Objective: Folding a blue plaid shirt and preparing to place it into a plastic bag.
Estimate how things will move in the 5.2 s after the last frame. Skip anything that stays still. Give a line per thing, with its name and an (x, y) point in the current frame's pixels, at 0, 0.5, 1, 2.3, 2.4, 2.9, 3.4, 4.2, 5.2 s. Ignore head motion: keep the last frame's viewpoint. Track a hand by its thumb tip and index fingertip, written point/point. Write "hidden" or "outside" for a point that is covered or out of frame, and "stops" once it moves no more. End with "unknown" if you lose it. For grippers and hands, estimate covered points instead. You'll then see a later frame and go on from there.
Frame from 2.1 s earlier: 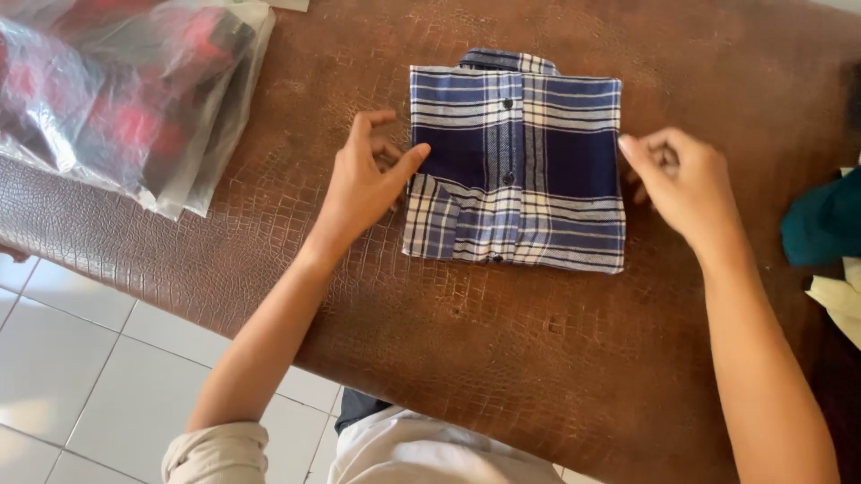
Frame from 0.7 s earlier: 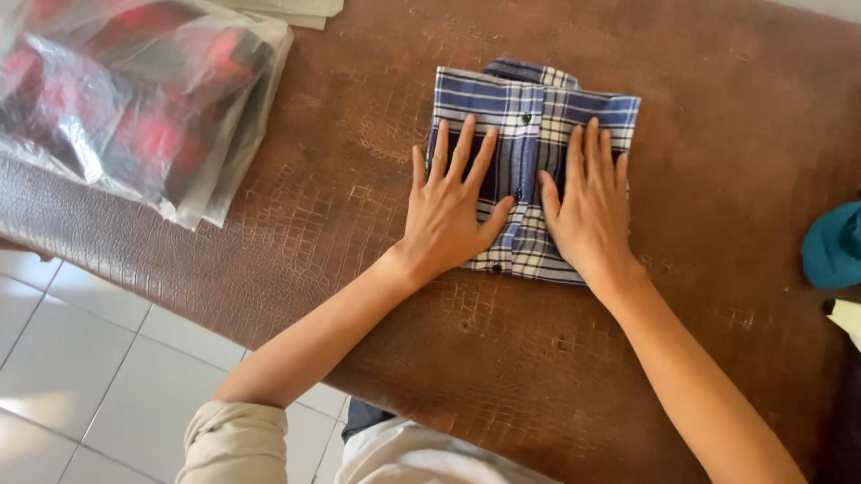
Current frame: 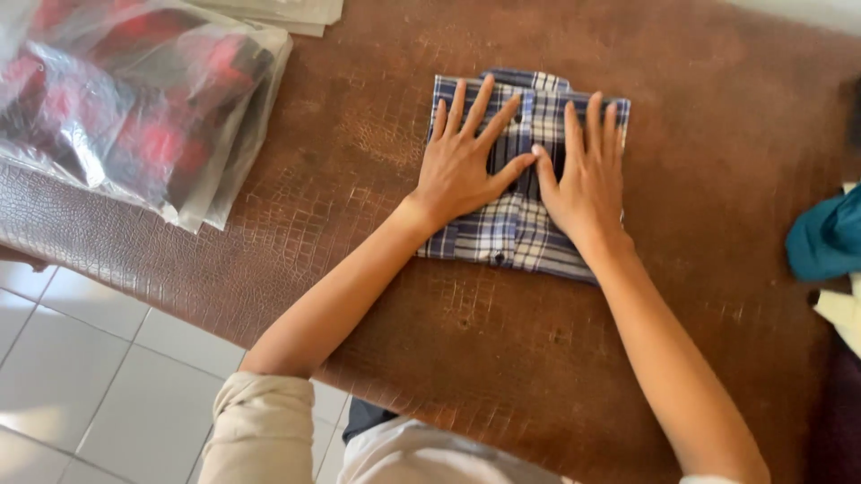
blue plaid shirt: (525, 177) (519, 176) (522, 172) (526, 172) (526, 170) (518, 165) (527, 163) (525, 140) (588, 133)
left hand: (528, 161)/(515, 95) (538, 231)/(524, 167) (536, 236)/(524, 175) (544, 241)/(516, 164) (557, 254)/(535, 168) (596, 273)/(614, 228) (643, 201)/(596, 163) (637, 137)/(571, 113) (573, 37)/(588, 45)
right hand: (538, 149)/(573, 105) (538, 142)/(563, 98) (488, 142)/(498, 98) (590, 116)/(620, 76) (622, 112)/(650, 86) (607, 129)/(627, 126) (617, 123)/(626, 119) (673, 90)/(624, 87) (742, 80)/(733, 12)

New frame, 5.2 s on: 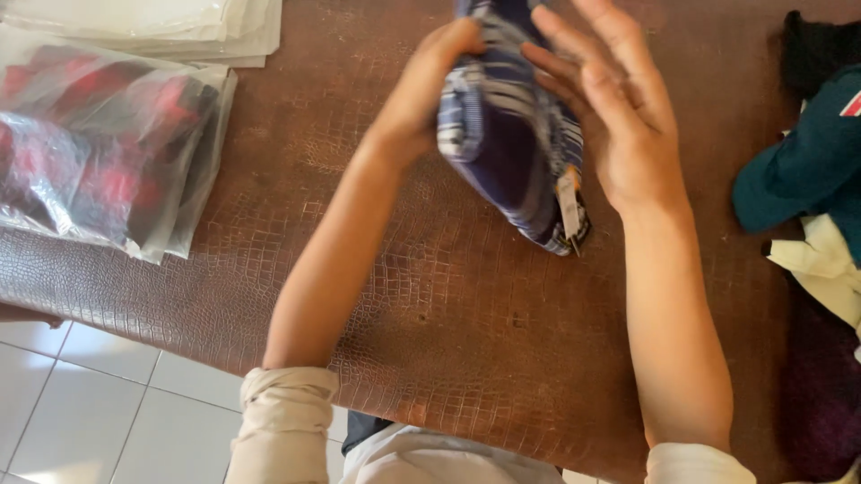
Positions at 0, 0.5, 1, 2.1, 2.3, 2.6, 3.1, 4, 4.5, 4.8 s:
blue plaid shirt: (511, 128) (469, 146) (518, 151) (515, 153) (518, 152) (517, 151) (517, 155) (514, 146) (523, 149) (509, 151)
left hand: (475, 41)/(496, 45) (402, 100)/(383, 101) (437, 127)/(417, 132) (430, 140)/(412, 149) (431, 137)/(420, 143) (428, 142)/(417, 150) (450, 93)/(433, 102) (438, 99)/(415, 92) (502, 150)/(471, 93) (521, 149)/(495, 87)
right hand: (597, 62)/(583, 1) (559, 127)/(571, 142) (608, 118)/(628, 114) (602, 116)/(605, 113) (600, 110)/(609, 104) (605, 108)/(612, 95) (600, 86)/(608, 87) (604, 98)/(614, 97) (600, 115)/(619, 105) (542, 113)/(562, 69)

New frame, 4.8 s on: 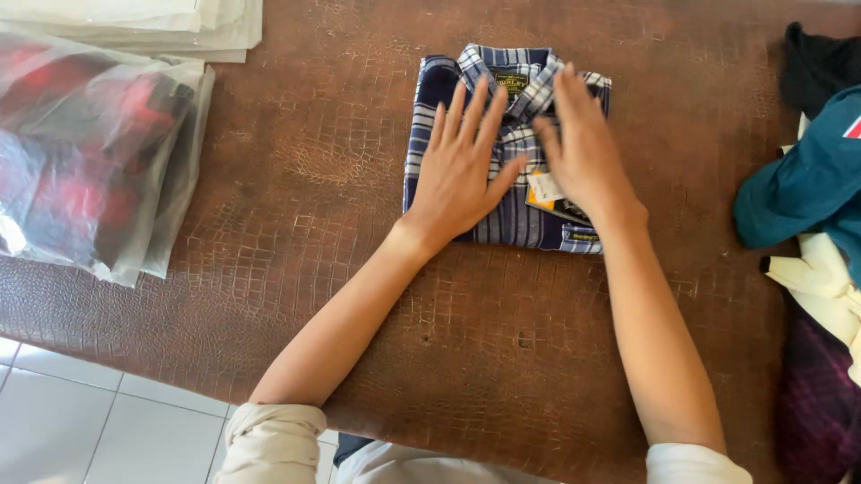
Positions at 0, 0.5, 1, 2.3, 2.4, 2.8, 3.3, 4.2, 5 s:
left hand: (522, 151)/(496, 84) (522, 163)/(502, 96) (522, 160)/(506, 102) (427, 132)/(391, 143) (428, 147)/(407, 154) (422, 140)/(416, 140) (432, 140)/(426, 146) (496, 151)/(465, 85) (502, 118)/(493, 72)
right hand: (541, 113)/(562, 67) (610, 84)/(600, 79) (612, 94)/(623, 96) (602, 106)/(621, 113) (600, 112)/(620, 118) (613, 111)/(626, 120) (608, 140)/(619, 152) (562, 120)/(589, 81) (548, 130)/(554, 96)

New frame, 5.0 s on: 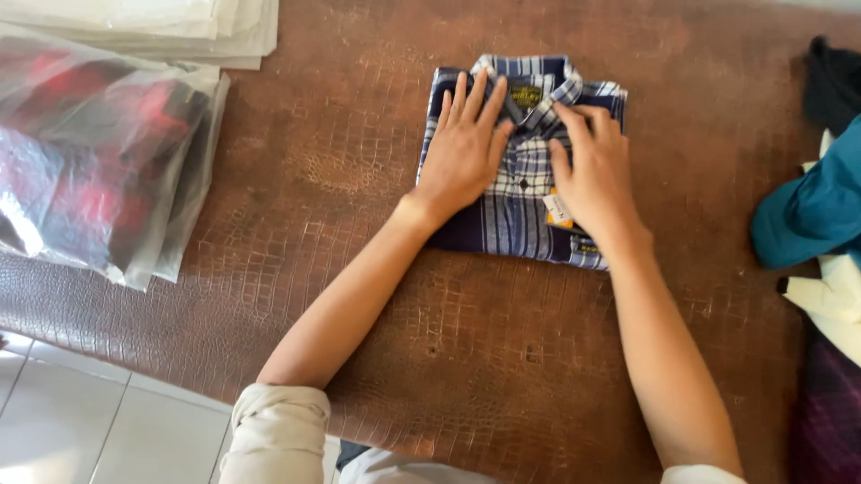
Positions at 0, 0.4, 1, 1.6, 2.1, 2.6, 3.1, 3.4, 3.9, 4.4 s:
left hand: (505, 129)/(497, 85) (483, 132)/(485, 106) (493, 131)/(507, 75) (518, 138)/(482, 74) (499, 148)/(466, 77) (502, 146)/(447, 64) (516, 155)/(501, 88) (519, 155)/(500, 86) (483, 133)/(471, 91) (487, 141)/(486, 87)
right hand: (551, 141)/(558, 109) (563, 138)/(570, 119) (568, 125)/(574, 91) (571, 117)/(589, 79) (570, 131)/(588, 88) (580, 126)/(611, 83) (560, 131)/(567, 85) (560, 131)/(590, 86) (499, 168)/(523, 124) (465, 215)/(477, 157)

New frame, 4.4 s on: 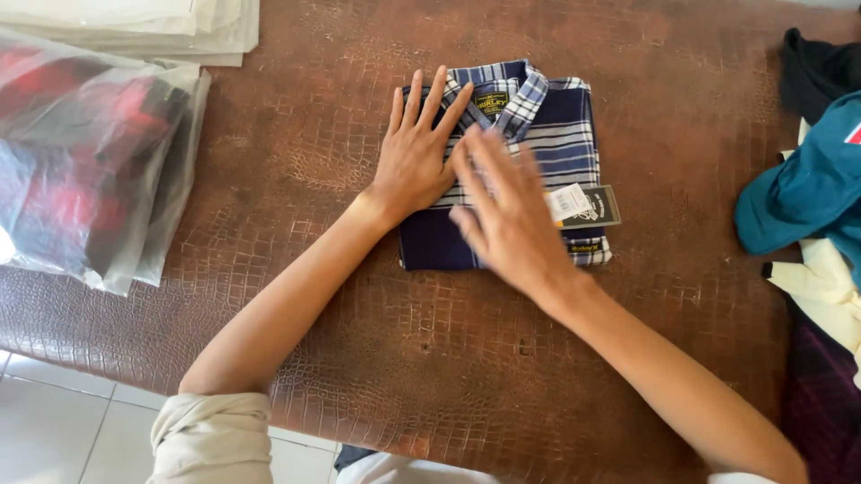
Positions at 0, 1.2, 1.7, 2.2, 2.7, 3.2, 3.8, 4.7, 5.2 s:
blue plaid shirt: (499, 169) (495, 177) (489, 173) (491, 173) (488, 176) (481, 180) (488, 179) (492, 175) (491, 184)
left hand: (469, 137)/(466, 83) (478, 126)/(457, 51) (571, 245)/(545, 158) (564, 251)/(556, 187) (551, 288)/(574, 220) (551, 289)/(582, 224) (550, 289)/(581, 220) (405, 107)/(384, 106) (433, 127)/(416, 100)
right hand: (450, 211)/(460, 153) (491, 232)/(468, 197) (534, 133)/(526, 82) (539, 116)/(538, 59) (529, 149)/(526, 97) (542, 150)/(544, 92) (587, 196)/(597, 197) (586, 181)/(594, 182) (587, 176)/(601, 155)

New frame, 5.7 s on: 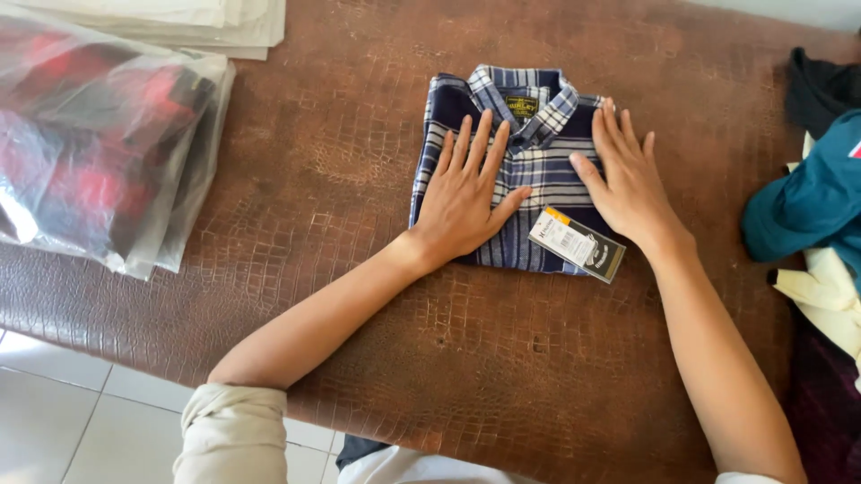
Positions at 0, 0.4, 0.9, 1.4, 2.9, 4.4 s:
clear plastic bag: hidden hidden hidden hidden (171, 1) outside
left hand: (530, 190)/(502, 119) (452, 85)/(434, 66) (448, 84)/(443, 85) (506, 129)/(491, 77) outside (215, 25)/outside
right hand: (576, 155)/(602, 107) (581, 114)/(593, 79) (599, 87)/(603, 84) (575, 85)/(581, 63) (383, 131)/(378, 107) outside

